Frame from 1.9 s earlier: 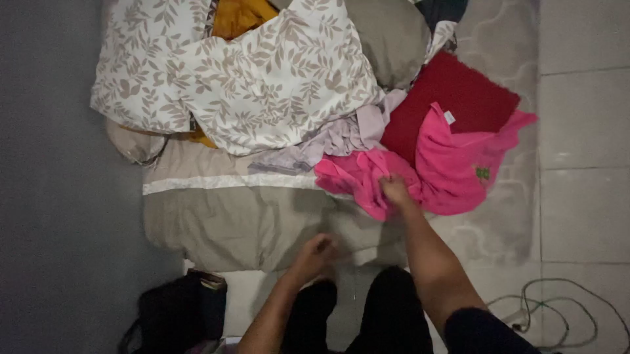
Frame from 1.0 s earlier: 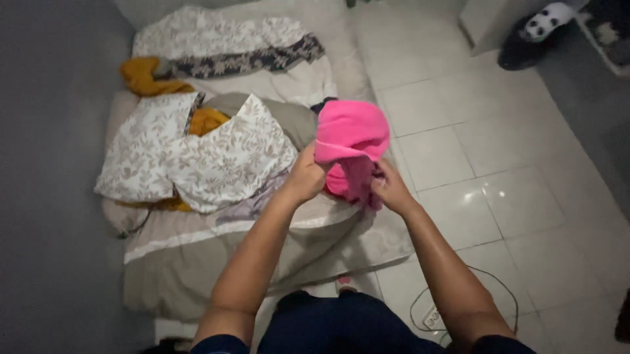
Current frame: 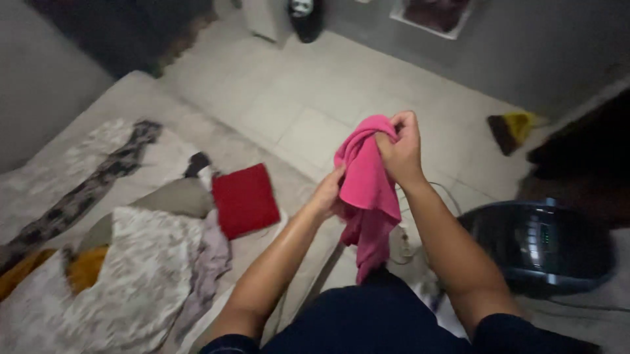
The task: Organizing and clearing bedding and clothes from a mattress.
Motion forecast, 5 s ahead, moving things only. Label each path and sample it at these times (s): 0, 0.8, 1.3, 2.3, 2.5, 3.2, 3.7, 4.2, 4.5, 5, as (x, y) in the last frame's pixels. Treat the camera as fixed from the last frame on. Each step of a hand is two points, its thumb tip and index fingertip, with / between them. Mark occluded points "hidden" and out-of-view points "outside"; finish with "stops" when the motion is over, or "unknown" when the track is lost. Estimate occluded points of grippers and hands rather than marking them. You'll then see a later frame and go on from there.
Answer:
pink towel: (369, 187) (370, 137) (428, 145) (543, 220) (590, 256) outside outside outside outside outside
left hand: (343, 162)/(363, 162) (330, 81)/(325, 94) (391, 67)/(394, 54) outside outside unknown
right hand: (379, 130)/(390, 123) (461, 135)/(465, 127) (521, 131)/(525, 131) outside outside unknown

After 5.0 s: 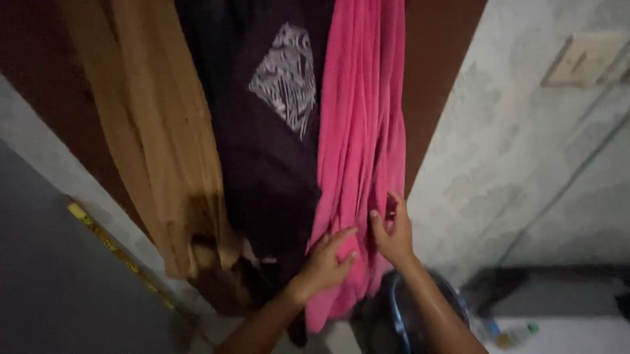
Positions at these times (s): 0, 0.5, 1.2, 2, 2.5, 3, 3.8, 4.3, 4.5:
left hand: (355, 254)/(355, 228) outside outside outside outside outside unknown
right hand: (375, 212)/(387, 191) outside/(414, 346) outside unknown

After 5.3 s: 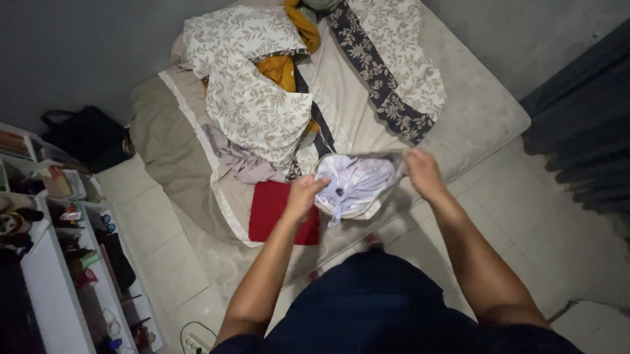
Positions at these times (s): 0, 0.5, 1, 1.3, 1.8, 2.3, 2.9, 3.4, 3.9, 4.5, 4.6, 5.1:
gray-beige bolster pillow: (356, 187) (365, 181) (376, 188) (380, 176) (386, 192) (377, 193) (366, 192) (367, 180) stops
left hand: (325, 180)/(316, 189) (326, 194)/(312, 199) (354, 197)/(349, 209) (332, 185)/(346, 187) (354, 169)/(360, 184) (344, 158)/(355, 172) (334, 163)/(320, 189) (325, 160)/(321, 174) (338, 170)/(338, 170) (334, 177)/(333, 179) (327, 169)/(328, 173) (336, 182)/(336, 181)
right hand: (409, 154)/(408, 165) (435, 144)/(427, 155) (430, 154)/(426, 161) (486, 139)/(480, 154) (359, 189)/(355, 184) (365, 195)/(361, 197) (366, 207)/(363, 202) (368, 195)/(374, 196) (364, 195)/(363, 190) (362, 196)/(356, 188) (364, 197)/(356, 188) (358, 200)/(349, 192)

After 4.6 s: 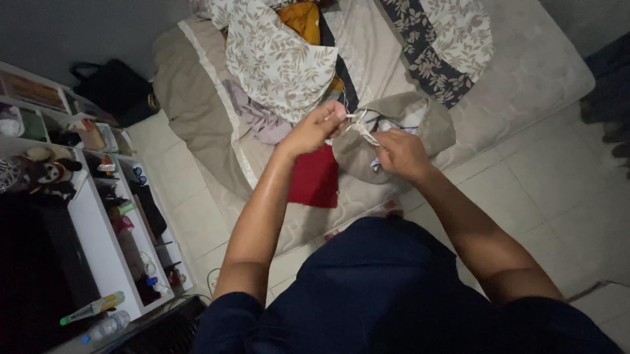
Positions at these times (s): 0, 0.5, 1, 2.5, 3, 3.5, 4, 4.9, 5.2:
gray-beige bolster pillow: (392, 133) (390, 133) (389, 140) (374, 152) (365, 152) (364, 156) (364, 156) (369, 155) (369, 158)
left hand: (342, 115)/(343, 120) (350, 130)/(351, 129) (341, 95)/(343, 103) (250, 79)/(250, 83) (347, 142)/(348, 137) (368, 133)/(371, 134) (369, 137)/(367, 136) (343, 121)/(339, 123) (340, 127)/(341, 122)
right hand: (378, 147)/(371, 137) (372, 150)/(363, 141) (361, 150)/(367, 147) (384, 126)/(382, 138) (372, 113)/(365, 117) (369, 109)/(364, 116) (361, 112)/(356, 121) (379, 128)/(375, 107) (377, 127)/(377, 122)

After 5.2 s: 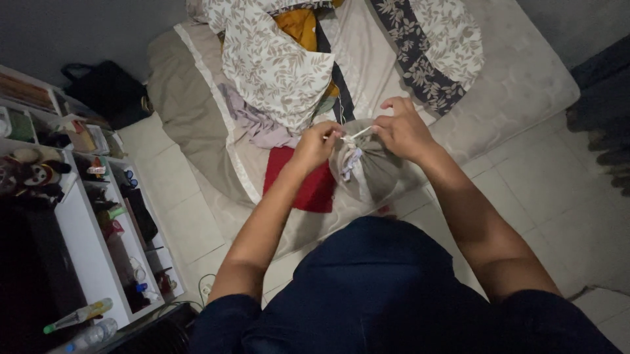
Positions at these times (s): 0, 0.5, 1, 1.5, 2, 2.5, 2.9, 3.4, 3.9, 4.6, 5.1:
gray-beige bolster pillow: (366, 162) (366, 165) (371, 151) (376, 164) (376, 163) (372, 164) (371, 161) (375, 154) (367, 129) (371, 121) (248, 231)
left hand: (337, 132)/(337, 127) (341, 146)/(340, 147) (349, 120)/(350, 111) (368, 133)/(363, 131) (365, 140)/(365, 117) (355, 135)/(356, 129) (349, 132)/(350, 132) (331, 138)/(334, 139) (342, 153)/(332, 140) (352, 137)/(352, 133) (221, 297)/(219, 275)
right hand: (374, 131)/(374, 127) (370, 135)/(370, 133) (374, 141)/(367, 137) (373, 137)/(365, 133) (363, 143)/(363, 138) (361, 135)/(367, 132) (369, 130)/(370, 122) (403, 125)/(408, 115) (376, 148)/(388, 124) (377, 148)/(392, 126) (307, 219)/(301, 212)

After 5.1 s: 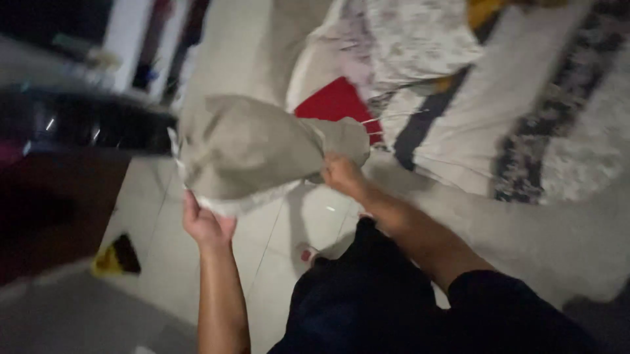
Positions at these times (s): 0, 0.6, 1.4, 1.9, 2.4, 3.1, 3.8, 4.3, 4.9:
gray-beige bolster pillow: (261, 152) (187, 267) (212, 310) outside outside outside outside hidden hidden
white leaf-print pillow: (418, 39) (418, 39) (418, 39) (418, 39) (418, 39) (418, 39) (418, 39) (418, 39) outside
left hand: (195, 188)/(210, 163) (168, 330)/(187, 307) outside outside outside (266, 256)/(270, 249) (412, 137)/(415, 136) (401, 61)/(406, 64) outside
right hand: (324, 171)/(325, 160) (199, 162)/(200, 164) (237, 228)/(242, 234) (189, 343)/(211, 338) outside (379, 196)/(374, 198) (528, 142)/(516, 142) (529, 58)/(517, 60) outside

